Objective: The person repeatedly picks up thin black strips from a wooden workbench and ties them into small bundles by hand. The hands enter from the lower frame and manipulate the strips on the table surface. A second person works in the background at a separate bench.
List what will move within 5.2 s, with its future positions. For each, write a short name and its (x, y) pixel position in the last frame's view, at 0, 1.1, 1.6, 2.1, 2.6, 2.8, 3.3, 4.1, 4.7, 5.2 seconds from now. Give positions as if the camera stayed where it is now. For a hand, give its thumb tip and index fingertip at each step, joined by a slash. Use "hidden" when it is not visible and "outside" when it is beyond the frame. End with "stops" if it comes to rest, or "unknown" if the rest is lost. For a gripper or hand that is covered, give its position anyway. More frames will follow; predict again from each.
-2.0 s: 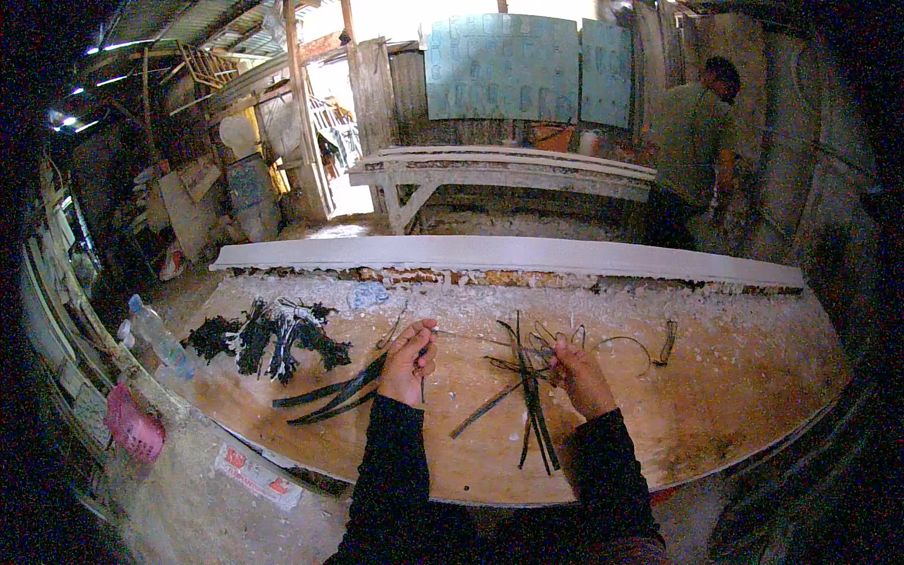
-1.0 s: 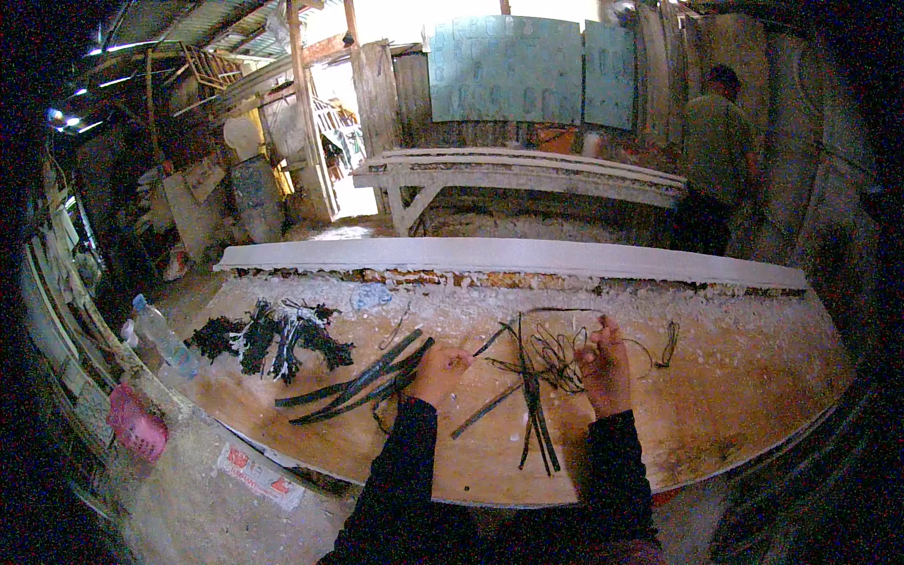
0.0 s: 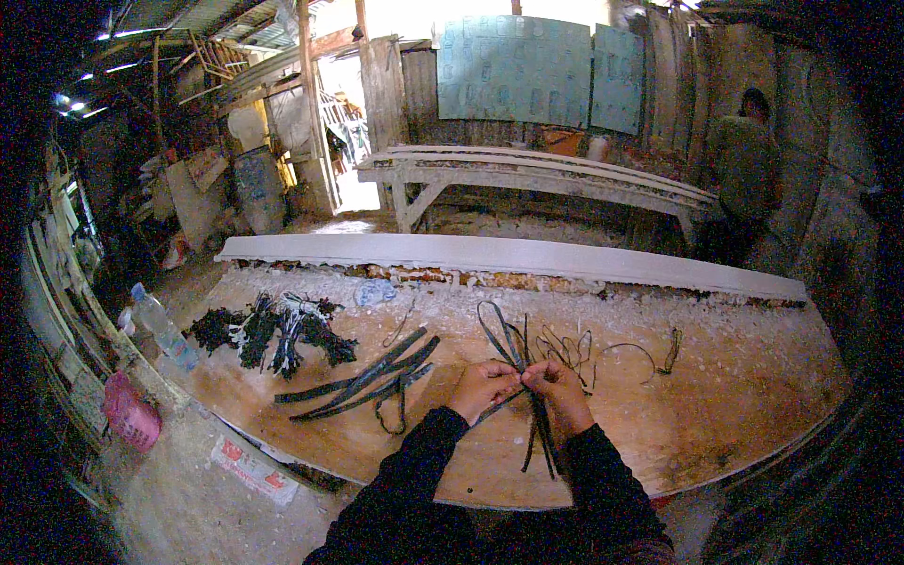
thin black strip: (490, 314) (474, 319) (467, 335) (463, 334) (477, 345) (497, 334) (528, 312) (534, 314) (529, 310) (524, 310)
left hand: (520, 379)/(518, 379) (506, 360)/(510, 369) (510, 364)/(513, 368) (512, 366)/(513, 369) stops

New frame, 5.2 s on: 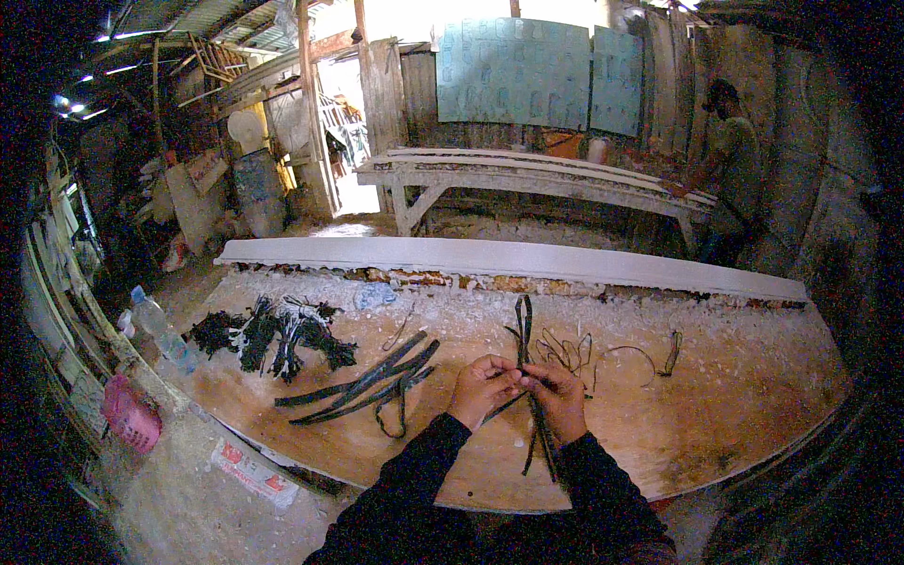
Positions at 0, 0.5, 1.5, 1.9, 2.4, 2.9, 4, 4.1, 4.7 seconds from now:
thin black strip: (524, 314) (520, 314) (529, 385) (530, 385) (523, 375) (524, 379) (521, 385) (521, 385) (520, 377)
left hand: (515, 375)/(512, 368) (515, 373)/(513, 368) (519, 381)/(519, 363) (523, 386)/(519, 366) (519, 381)/(509, 349) (523, 382)/(516, 359) (522, 385)/(518, 350) (521, 384)/(513, 346) (519, 380)/(499, 340)

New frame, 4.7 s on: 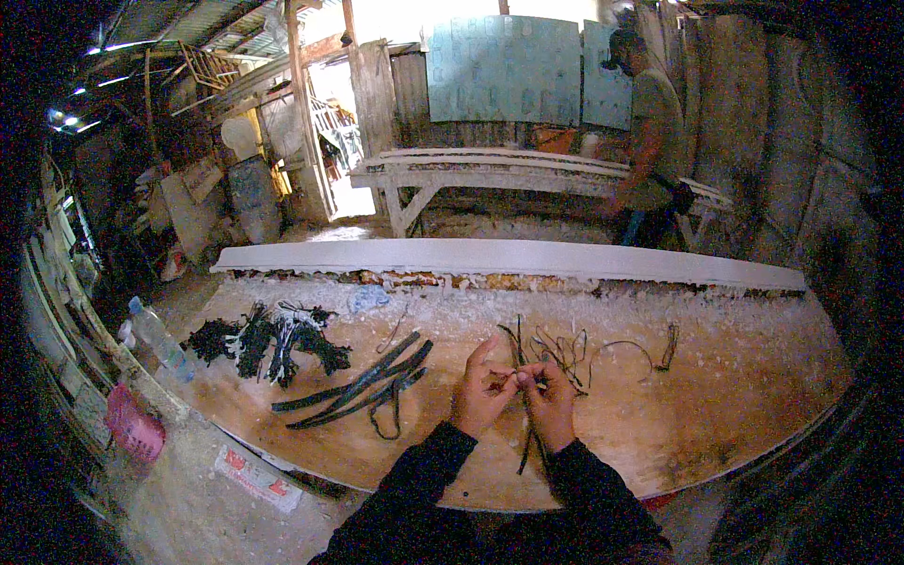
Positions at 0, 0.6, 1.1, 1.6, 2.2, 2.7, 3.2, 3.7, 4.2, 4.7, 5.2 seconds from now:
thin black strip: (514, 376) (517, 375) (516, 379) (514, 381) (506, 374) (527, 373) (519, 369) (528, 378) (521, 365) (527, 356) (551, 364)
left hand: (513, 379)/(491, 339) (510, 375)/(501, 355) (511, 374)/(515, 365) (514, 379)/(518, 374) (496, 364)/(493, 363) (514, 380)/(517, 361) (492, 362)/(500, 368) (506, 372)/(507, 372) (499, 369)/(495, 369) (509, 361)/(502, 364) (539, 377)/(526, 375)
right hand: (523, 376)/(524, 373) (526, 379)/(524, 377) (527, 380)/(524, 374) (521, 380)/(519, 374) (514, 380)/(521, 370) (556, 363)/(554, 350) (551, 363)/(550, 352) (518, 378)/(524, 353) (557, 362)/(552, 347) (547, 357)/(550, 340) (568, 351)/(568, 340)

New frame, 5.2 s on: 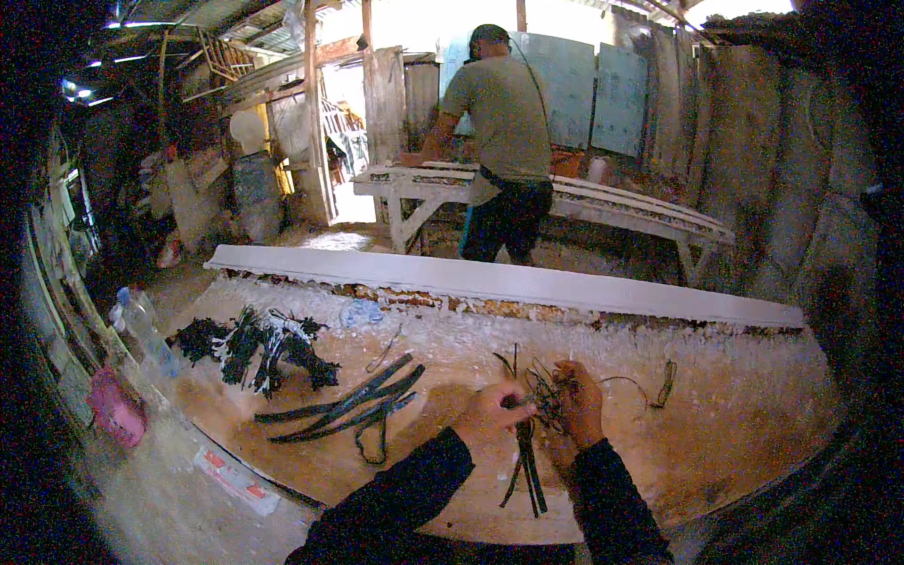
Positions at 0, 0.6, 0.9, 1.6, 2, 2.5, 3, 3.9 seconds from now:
thin black strip: (545, 398) (496, 402) (518, 397) (534, 394) (505, 401) (547, 403) (496, 406) (534, 397)
left hand: (532, 410)/(519, 408) (485, 376)/(483, 376) (507, 398)/(502, 395) (495, 381)/(488, 382) (488, 381)/(483, 378) (538, 432)/(529, 425) (481, 374)/(479, 372) (511, 395)/(502, 395)
right hand: (563, 386)/(564, 374) (510, 433)/(508, 423) (529, 411)/(537, 410) (546, 392)/(548, 387) (520, 423)/(522, 417) (562, 377)/(563, 371) (510, 433)/(509, 426) (553, 388)/(557, 387)

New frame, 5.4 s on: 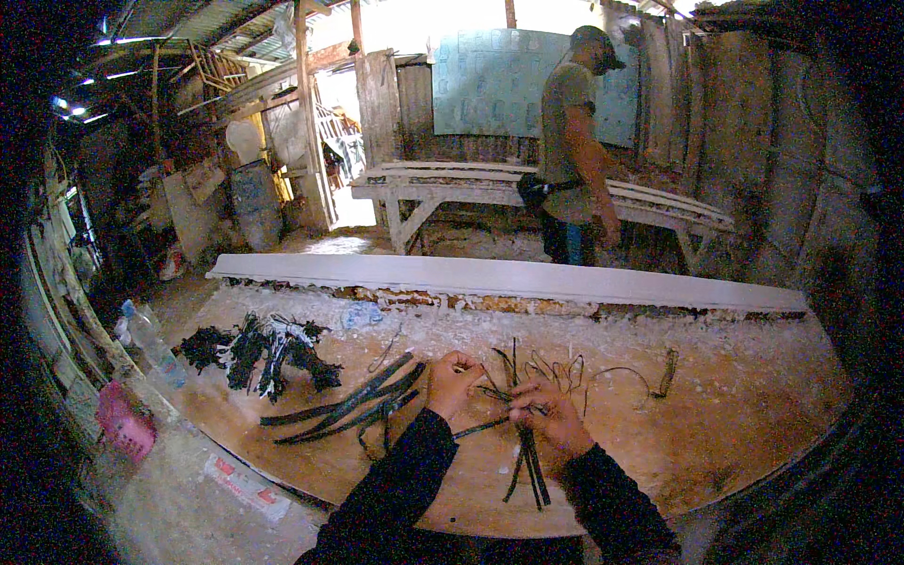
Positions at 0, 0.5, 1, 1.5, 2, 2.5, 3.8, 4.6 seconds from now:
thin black strip: (499, 395) (520, 399) (548, 396) (494, 396) (509, 401) (511, 398) (540, 394) (542, 394)
left hand: (482, 371)/(477, 370) (513, 397)/(509, 393) (529, 403)/(516, 407) (486, 374)/(482, 375) (501, 383)/(496, 384) (501, 382)/(503, 380) (493, 370)/(489, 370) (489, 373)/(483, 373)
right hand: (516, 415)/(517, 408) (530, 402)/(540, 399) (556, 379)/(559, 373) (499, 434)/(496, 423) (512, 420)/(525, 418) (520, 409)/(532, 411) (546, 383)/(551, 387) (539, 393)/(546, 394)

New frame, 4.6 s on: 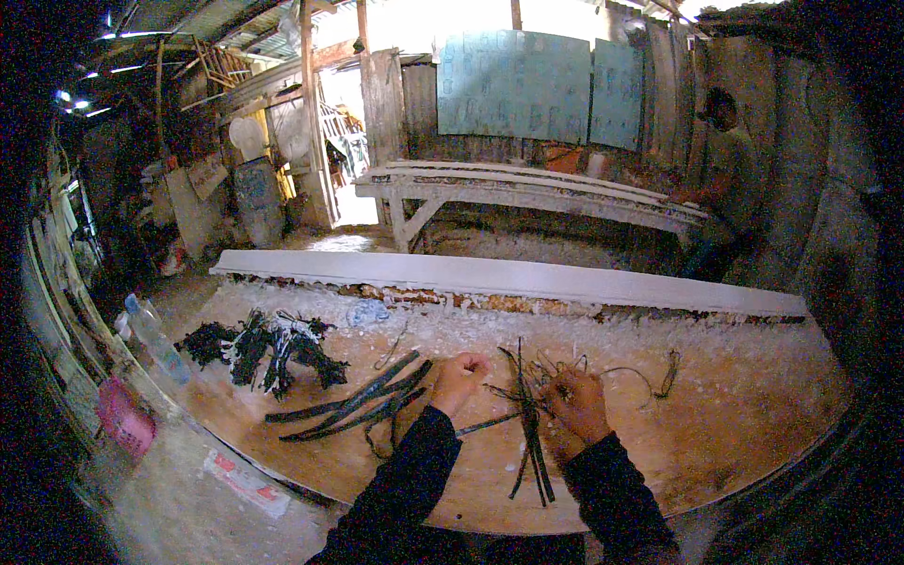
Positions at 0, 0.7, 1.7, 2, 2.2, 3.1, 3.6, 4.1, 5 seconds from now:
thin black strip: (489, 422) (509, 412) (542, 364) (537, 356) (540, 365) (533, 358) (542, 336) (548, 321) (538, 327)
left hand: (495, 371)/(489, 371) (508, 410)/(508, 405) (470, 357)/(471, 353) (474, 357)/(474, 353) (475, 357)/(475, 353) (455, 354)/(455, 348) (465, 355)/(463, 352) (524, 391)/(524, 392) (534, 400)/(534, 393)
right hand: (545, 392)/(552, 392) (539, 397)/(549, 385) (617, 348)/(612, 359) (580, 367)/(580, 363) (576, 378)/(582, 362) (605, 361)/(595, 368) (619, 353)/(609, 354) (546, 387)/(545, 385) (538, 392)/(544, 389)

